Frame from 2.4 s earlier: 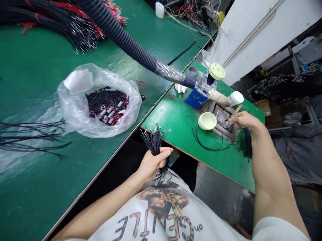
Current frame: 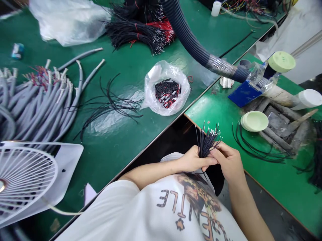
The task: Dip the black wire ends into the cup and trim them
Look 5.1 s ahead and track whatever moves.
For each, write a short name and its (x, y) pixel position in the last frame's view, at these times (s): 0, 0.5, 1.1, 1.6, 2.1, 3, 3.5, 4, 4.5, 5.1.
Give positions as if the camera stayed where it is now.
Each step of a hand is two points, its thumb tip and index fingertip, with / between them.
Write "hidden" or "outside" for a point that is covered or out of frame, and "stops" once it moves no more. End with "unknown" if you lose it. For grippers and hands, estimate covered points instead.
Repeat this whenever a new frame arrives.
large bundle of black wires: (205, 147) (200, 139) (200, 135) (199, 135) (199, 136) (198, 135) (198, 136) (203, 137) (203, 131) (203, 128)
small bunch of black wires: hidden (217, 148) (215, 149) (213, 149) (214, 147) (214, 147) (214, 147) (225, 148) (275, 136) (263, 124)
left hand: (219, 161)/(205, 169) (212, 144)/(217, 156) (215, 144)/(213, 150) (215, 144)/(209, 153) (215, 145)/(208, 154) (213, 142)/(215, 145) (214, 142)/(216, 146) (219, 144)/(221, 146) (218, 139)/(219, 141) (217, 134)/(218, 137)
right hand: (211, 148)/(211, 153) (223, 142)/(219, 144) (213, 154)/(214, 161) (214, 154)/(210, 155) (215, 152)/(211, 156) (215, 152)/(211, 152) (215, 152)/(211, 153) (226, 154)/(224, 155) (272, 134)/(272, 139) (260, 124)/(261, 130)

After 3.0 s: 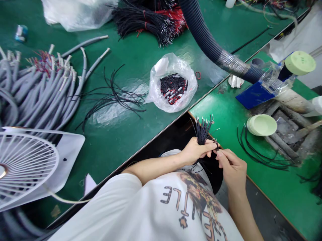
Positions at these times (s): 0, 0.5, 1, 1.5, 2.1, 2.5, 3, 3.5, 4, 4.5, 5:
large bundle of black wires: (202, 135) (202, 136) (207, 137) (207, 132) (207, 128) (207, 128) (207, 128) (207, 128) (207, 129) (206, 135) (209, 144)
small bunch of black wires: (217, 149) (217, 149) (229, 151) (284, 143) (272, 129) (273, 129) (313, 136) (302, 133) (275, 136) (246, 139) hidden
left hand: (218, 144)/(219, 147) (218, 144)/(219, 147) (223, 147)/(225, 149) (223, 141)/(223, 143) (221, 136)/(221, 138) (221, 136)/(221, 138) (222, 136)/(221, 139) (221, 136)/(221, 139) (222, 136)/(221, 139) (221, 146)/(222, 148) (223, 159)/(211, 166)
right hand: (219, 154)/(214, 154) (218, 154)/(214, 155) (229, 157)/(227, 158) (281, 140)/(280, 146) (267, 129)/(268, 135) (270, 129)/(275, 136) (303, 133)/(305, 139) (295, 129)/(296, 136) unknown

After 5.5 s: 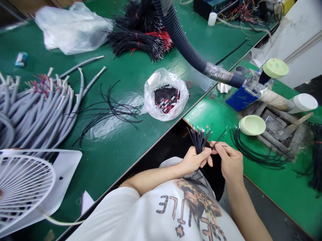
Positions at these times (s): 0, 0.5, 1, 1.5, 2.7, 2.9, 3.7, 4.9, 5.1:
large bundle of black wires: (199, 144) (201, 146) (197, 139) (195, 138) (205, 149) (199, 142) (203, 143) (198, 140) (197, 140)
small bunch of black wires: (216, 143) (217, 144) (218, 150) (214, 152) (229, 140) (240, 164) (221, 156) (214, 150) (214, 151)
left hand: (212, 149)/(213, 163) (213, 152)/(218, 159) (213, 147)/(214, 145) (212, 146)/(212, 148) (216, 158)/(219, 165) (208, 146)/(214, 155) (220, 155)/(222, 152) (215, 149)/(214, 152) (215, 148)/(214, 152)
right hand: (217, 146)/(213, 150) (218, 143)/(214, 146) (218, 154)/(215, 159) (215, 154)/(212, 159) (227, 137)/(230, 141) (268, 149)/(271, 157) (217, 161)/(214, 166) (216, 155)/(213, 158) (216, 155)/(213, 159)

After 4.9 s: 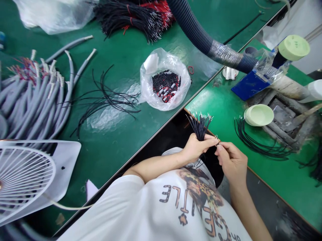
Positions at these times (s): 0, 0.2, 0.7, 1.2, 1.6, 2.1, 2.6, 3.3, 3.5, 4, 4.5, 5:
small bunch of black wires: (218, 142) (218, 142) (219, 143) (220, 143) (221, 143) (221, 143) (220, 142) (219, 141) (219, 141) (220, 142) (220, 141) (224, 141)
left hand: (219, 140)/(218, 144) (219, 140)/(217, 143) (220, 142)/(219, 144) (221, 143)/(220, 146) (221, 143)/(220, 147) (221, 142)/(221, 144) (221, 140)/(220, 142) (221, 140)/(219, 141) (221, 140)/(218, 141) (222, 141)/(219, 142) (220, 139)/(219, 142) (223, 139)/(224, 141)
right hand: (219, 147)/(216, 150) (219, 147)/(216, 150) (221, 146)/(219, 153) (222, 147)/(219, 152) (223, 146)/(220, 152) (222, 146)/(219, 149) (222, 145)/(219, 148) (221, 144)/(218, 149) (221, 144)/(218, 149) (222, 144)/(219, 149) (221, 143)/(218, 148) (227, 144)/(224, 145)

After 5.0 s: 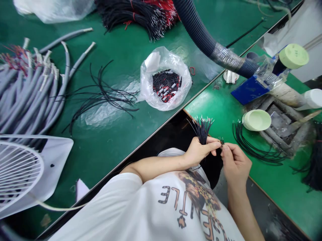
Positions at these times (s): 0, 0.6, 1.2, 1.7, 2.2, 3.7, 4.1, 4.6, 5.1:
large bundle of black wires: (202, 135) (204, 125) (204, 125) (205, 125) (205, 125) (230, 137) (231, 137) (208, 130) (203, 132)
small bunch of black wires: (222, 144) (276, 131) (261, 124) (269, 125) (298, 127) (254, 153) (260, 152) (250, 132) (242, 136)
left hand: (222, 143)/(222, 144) (222, 132)/(221, 133) (222, 132)/(220, 133) (222, 132)/(220, 134) (222, 132)/(219, 134) (255, 152)/(246, 151) (255, 151)/(247, 151) (226, 141)/(225, 144) (219, 144)/(220, 147)
right hand: (225, 148)/(222, 149) (272, 128)/(273, 136) (259, 122)/(258, 128) (267, 122)/(268, 128) (290, 126)/(292, 131) (255, 156)/(251, 159) (258, 153)/(257, 155) (251, 132)/(246, 132) (241, 137)/(240, 130)

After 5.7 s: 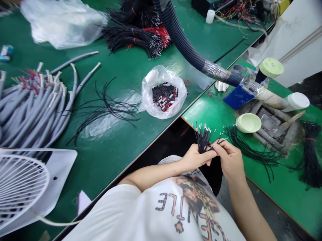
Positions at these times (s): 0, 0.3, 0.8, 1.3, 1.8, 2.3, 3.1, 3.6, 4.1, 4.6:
large bundle of black wires: (203, 143) (204, 142) (206, 146) (197, 138) (204, 137) stops
small bunch of black wires: (216, 144) (218, 143) (215, 144) (233, 144) (221, 151) (216, 150) (218, 148) stops
left hand: (217, 152)/(209, 165) (213, 147)/(212, 165) (215, 151)/(212, 168) (206, 136)/(214, 145) (222, 149)/(221, 149) (219, 146)/(217, 149) (221, 147)/(219, 150) stops
right hand: (214, 145)/(213, 151) (215, 145)/(213, 147) (214, 146)/(214, 150) (230, 147)/(227, 149) (218, 156)/(217, 162) (217, 154)/(213, 158) (218, 152)/(215, 159) (220, 152)/(217, 158) (220, 153)/(217, 156) (221, 153)/(218, 155)

